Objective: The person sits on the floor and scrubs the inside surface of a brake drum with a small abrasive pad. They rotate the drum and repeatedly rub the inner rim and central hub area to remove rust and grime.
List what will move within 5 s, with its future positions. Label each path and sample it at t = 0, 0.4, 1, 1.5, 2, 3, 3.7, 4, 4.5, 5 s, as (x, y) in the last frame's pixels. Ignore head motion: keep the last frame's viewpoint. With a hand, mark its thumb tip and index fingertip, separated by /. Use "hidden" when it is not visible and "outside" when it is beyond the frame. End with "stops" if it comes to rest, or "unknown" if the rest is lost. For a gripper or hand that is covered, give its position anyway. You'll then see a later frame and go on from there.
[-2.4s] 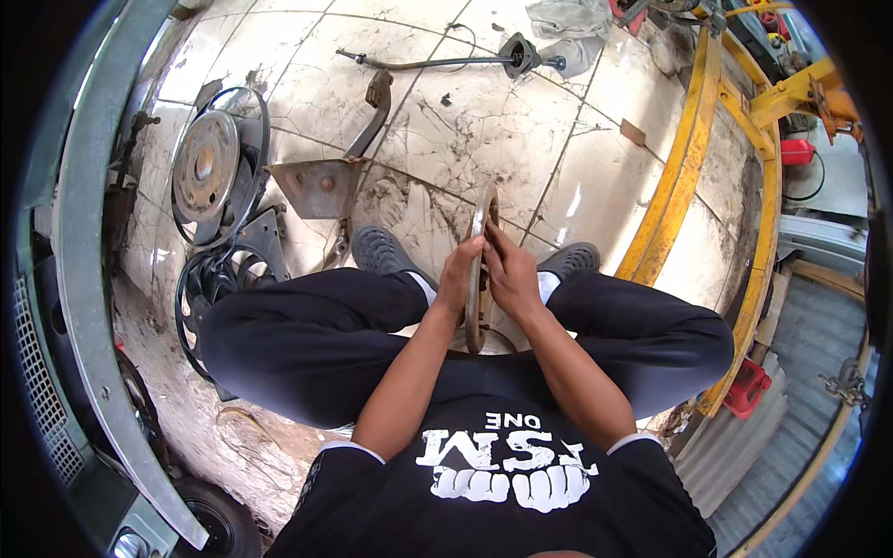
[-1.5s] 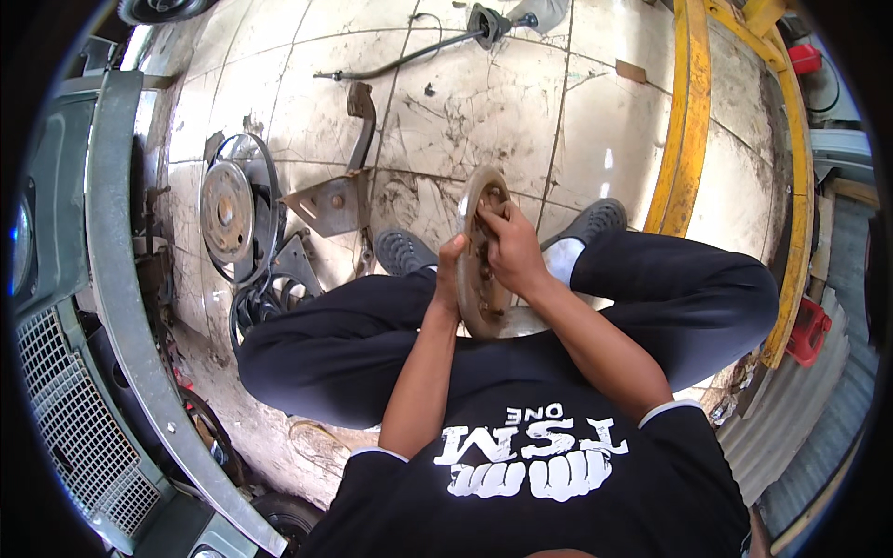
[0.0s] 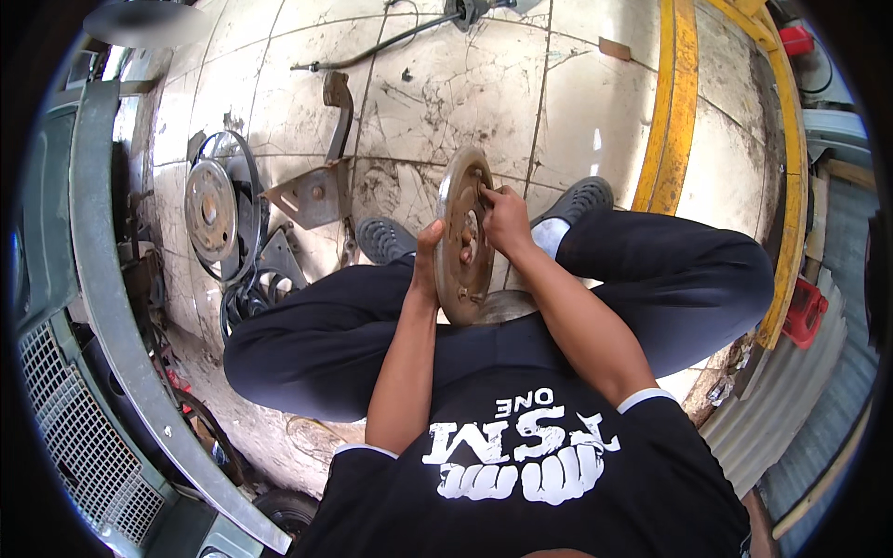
rusty round brake drum plate: (466, 236) (463, 235) (461, 239) (461, 232) (451, 229) (454, 221) (449, 223) (448, 226) (455, 231) (460, 233)
small brown abrasive pad: (483, 186) (483, 181) (478, 181) (485, 181) (505, 172) (470, 156) (445, 222) (428, 221) (443, 246) (449, 242)
left hand: (432, 222)/(467, 218) (429, 222)/(466, 219) (427, 224)/(463, 222) (429, 222)/(465, 219) (393, 191)/(445, 184) (410, 183)/(450, 175) (398, 190)/(441, 178) (379, 205)/(427, 186) (390, 214)/(432, 198) (393, 213)/(435, 195)
right hand: (482, 204)/(476, 186) (486, 197)/(479, 179) (482, 196)/(478, 183) (485, 195)/(479, 179) (507, 175)/(511, 166) (457, 171)/(467, 168) (436, 226)/(440, 220) (421, 228)/(430, 219) (433, 246)/(443, 234) (438, 238)/(449, 226)

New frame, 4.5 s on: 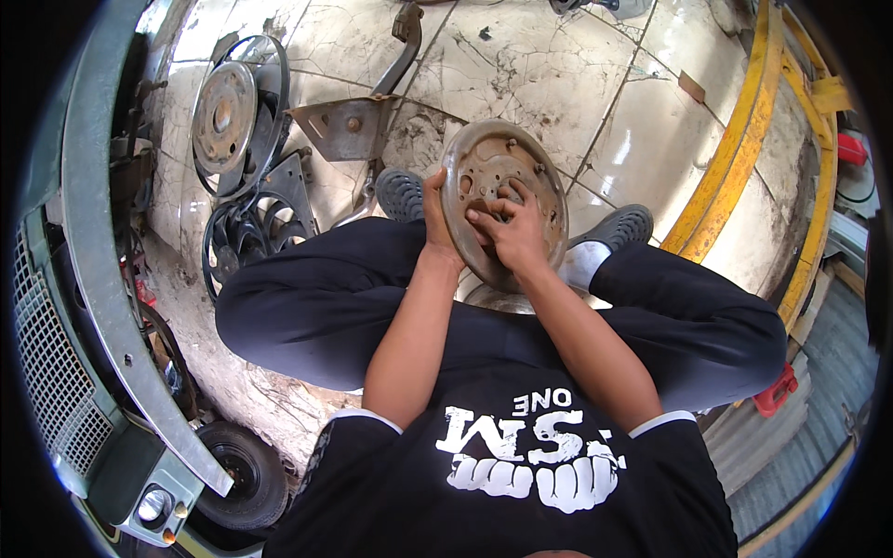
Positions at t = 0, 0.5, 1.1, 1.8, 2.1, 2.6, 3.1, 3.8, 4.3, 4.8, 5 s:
rusty round brake drum plate: (504, 205) (507, 210) (515, 212) (514, 196) (530, 169) (539, 169) (528, 162) (499, 149) (512, 144) stops
small brown abrasive pad: (480, 215) (487, 213) (523, 182) (531, 175) (568, 190) (571, 187) (575, 167) (574, 178) (560, 152) (558, 119) (547, 114)
left hand: (441, 166)/(489, 163) (444, 166)/(492, 162) (471, 160)/(510, 163) (469, 137)/(478, 146) (490, 124)/(470, 120) (492, 130)/(477, 120) (497, 191)/(451, 216) (505, 162)/(461, 125) (493, 151)/(514, 110) (532, 149)/(513, 114) (531, 156)/(516, 120)
right hand: (471, 212)/(482, 203) (478, 206)/(491, 197) (513, 178)/(517, 170) (524, 159)/(529, 156) (565, 176)/(569, 173) (564, 176)/(567, 177) (568, 164)/(576, 163) (567, 173)/(574, 168) (550, 149)/(553, 145) (546, 116)/(554, 110) (542, 111)/(546, 102)

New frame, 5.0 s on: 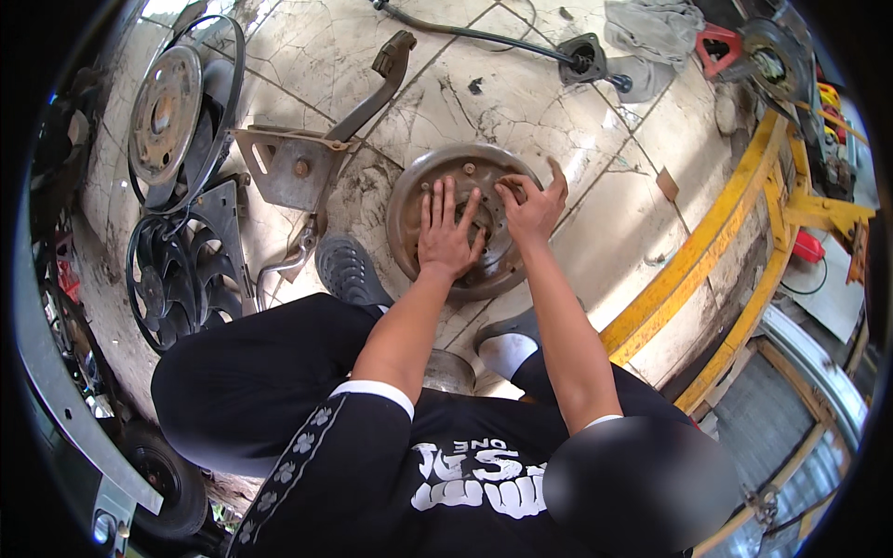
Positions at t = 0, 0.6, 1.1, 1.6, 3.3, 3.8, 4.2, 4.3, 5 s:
small brown abrasive pad: (512, 191) (512, 201) (505, 182) (513, 192) (508, 187) (500, 187) (492, 183) (492, 181) (518, 205)
right hand: (508, 186)/(515, 178) (503, 192)/(523, 171) (499, 173)/(527, 178) (501, 173)/(521, 178) (492, 168)/(527, 179) (483, 168)/(524, 177) (486, 172)/(518, 170) (485, 172)/(518, 171) (487, 180)/(516, 170)

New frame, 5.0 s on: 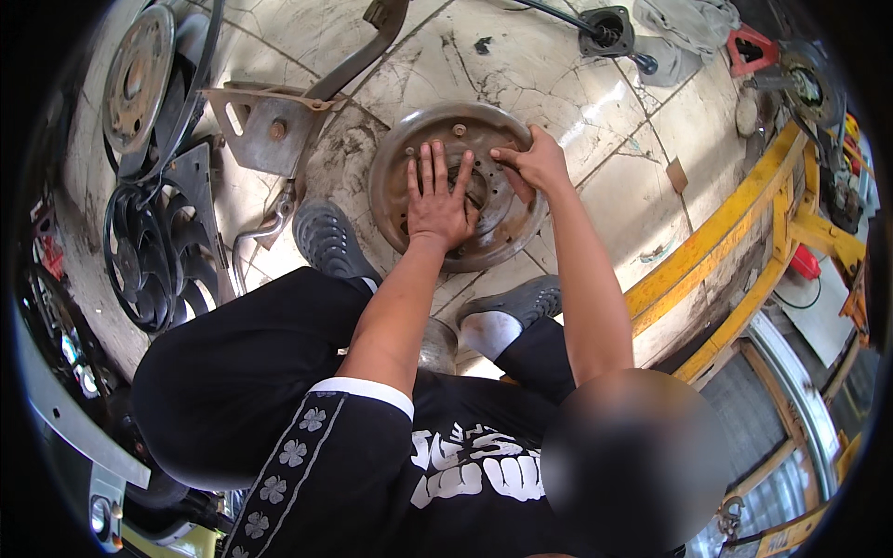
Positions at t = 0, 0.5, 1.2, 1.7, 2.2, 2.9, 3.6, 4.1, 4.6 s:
rusty round brake drum plate: (458, 186) (458, 186) (458, 186) (458, 186) (458, 186) (458, 186) (458, 186) (451, 163) (457, 242)
small brown abrasive pad: (516, 179) (502, 164) (523, 186) (521, 183) (515, 179) (500, 163) (561, 196) (538, 258) (499, 213)
right hand: (486, 150)/(518, 141) (483, 146)/(522, 142) (491, 151)/(519, 142) (502, 153)/(519, 146) (503, 144)/(524, 151) (488, 131)/(524, 144) (598, 177)/(584, 171) (565, 240)/(568, 216) (520, 194)/(529, 180)

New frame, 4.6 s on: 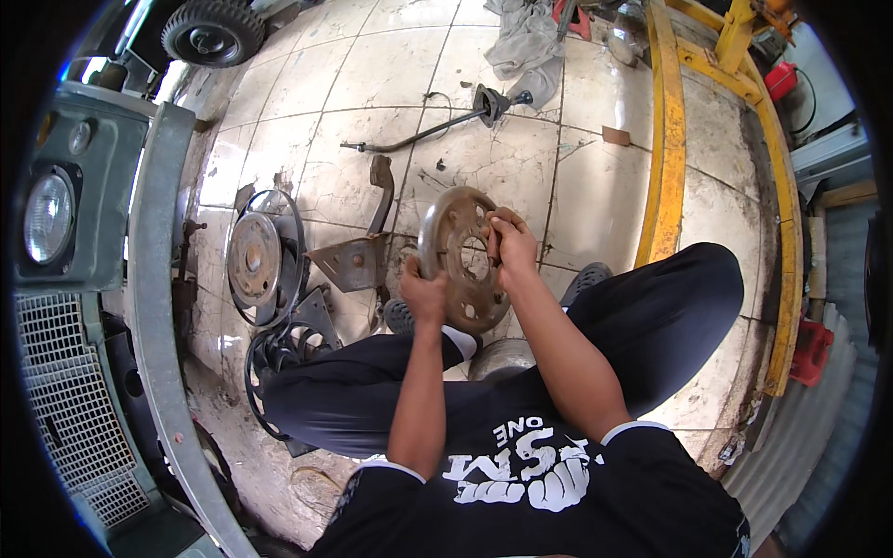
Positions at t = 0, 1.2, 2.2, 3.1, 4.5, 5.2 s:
rusty round brake drum plate: (466, 259) (465, 290) (453, 293) (454, 295) (453, 295) (468, 291)
small brown abrasive pad: (493, 239) (475, 255) (461, 286) (462, 290) (462, 289) (500, 245)
left hand: (440, 271)/(424, 260) (443, 272)/(450, 269) (431, 282)/(442, 280) (432, 284)/(444, 280) (429, 282)/(443, 279) (445, 267)/(462, 262)
right hand: (493, 219)/(495, 209) (460, 257)/(465, 259) (449, 271)/(454, 277) (451, 274)/(457, 281) (448, 279)/(454, 284) (492, 237)/(501, 236)

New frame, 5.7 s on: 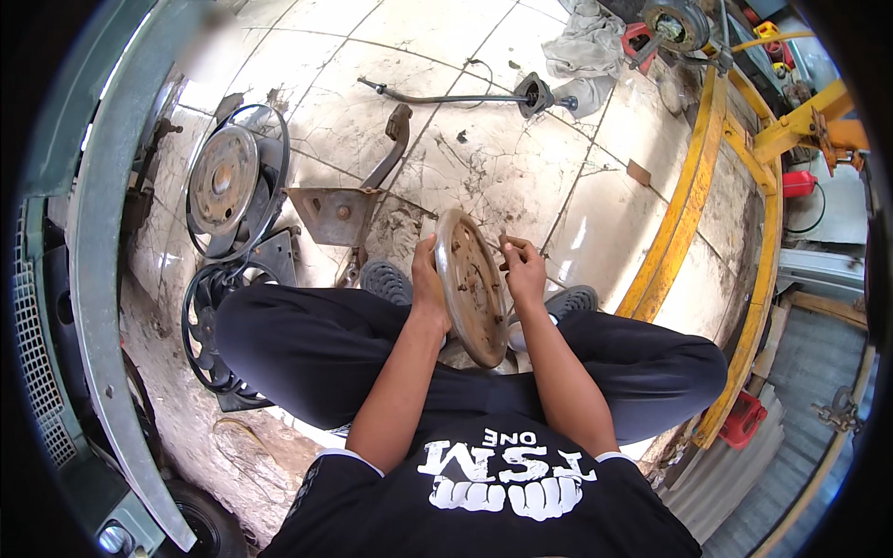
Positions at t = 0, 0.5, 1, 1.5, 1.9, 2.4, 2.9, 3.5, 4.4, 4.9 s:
small brown abrasive pad: (508, 247) (478, 250) (474, 266) (469, 259) (461, 281) (451, 283) (451, 273) (459, 262) (453, 278) (450, 270)
left hand: (430, 233)/(467, 236) (455, 244)/(469, 242) (456, 255)/(468, 250) (445, 258)/(463, 255) (441, 258)/(458, 257) (428, 248)/(453, 250) (428, 249)/(451, 249) (430, 251)/(449, 250) (427, 259)/(443, 260) (426, 256)/(444, 255)
right hand: (503, 243)/(502, 238) (479, 262)/(475, 249) (482, 284)/(471, 267) (475, 278)/(464, 262) (474, 288)/(461, 272) (469, 288)/(451, 274) (470, 285)/(450, 270) (470, 279)/(457, 263) (472, 295)/(450, 275) (469, 291)/(448, 268)

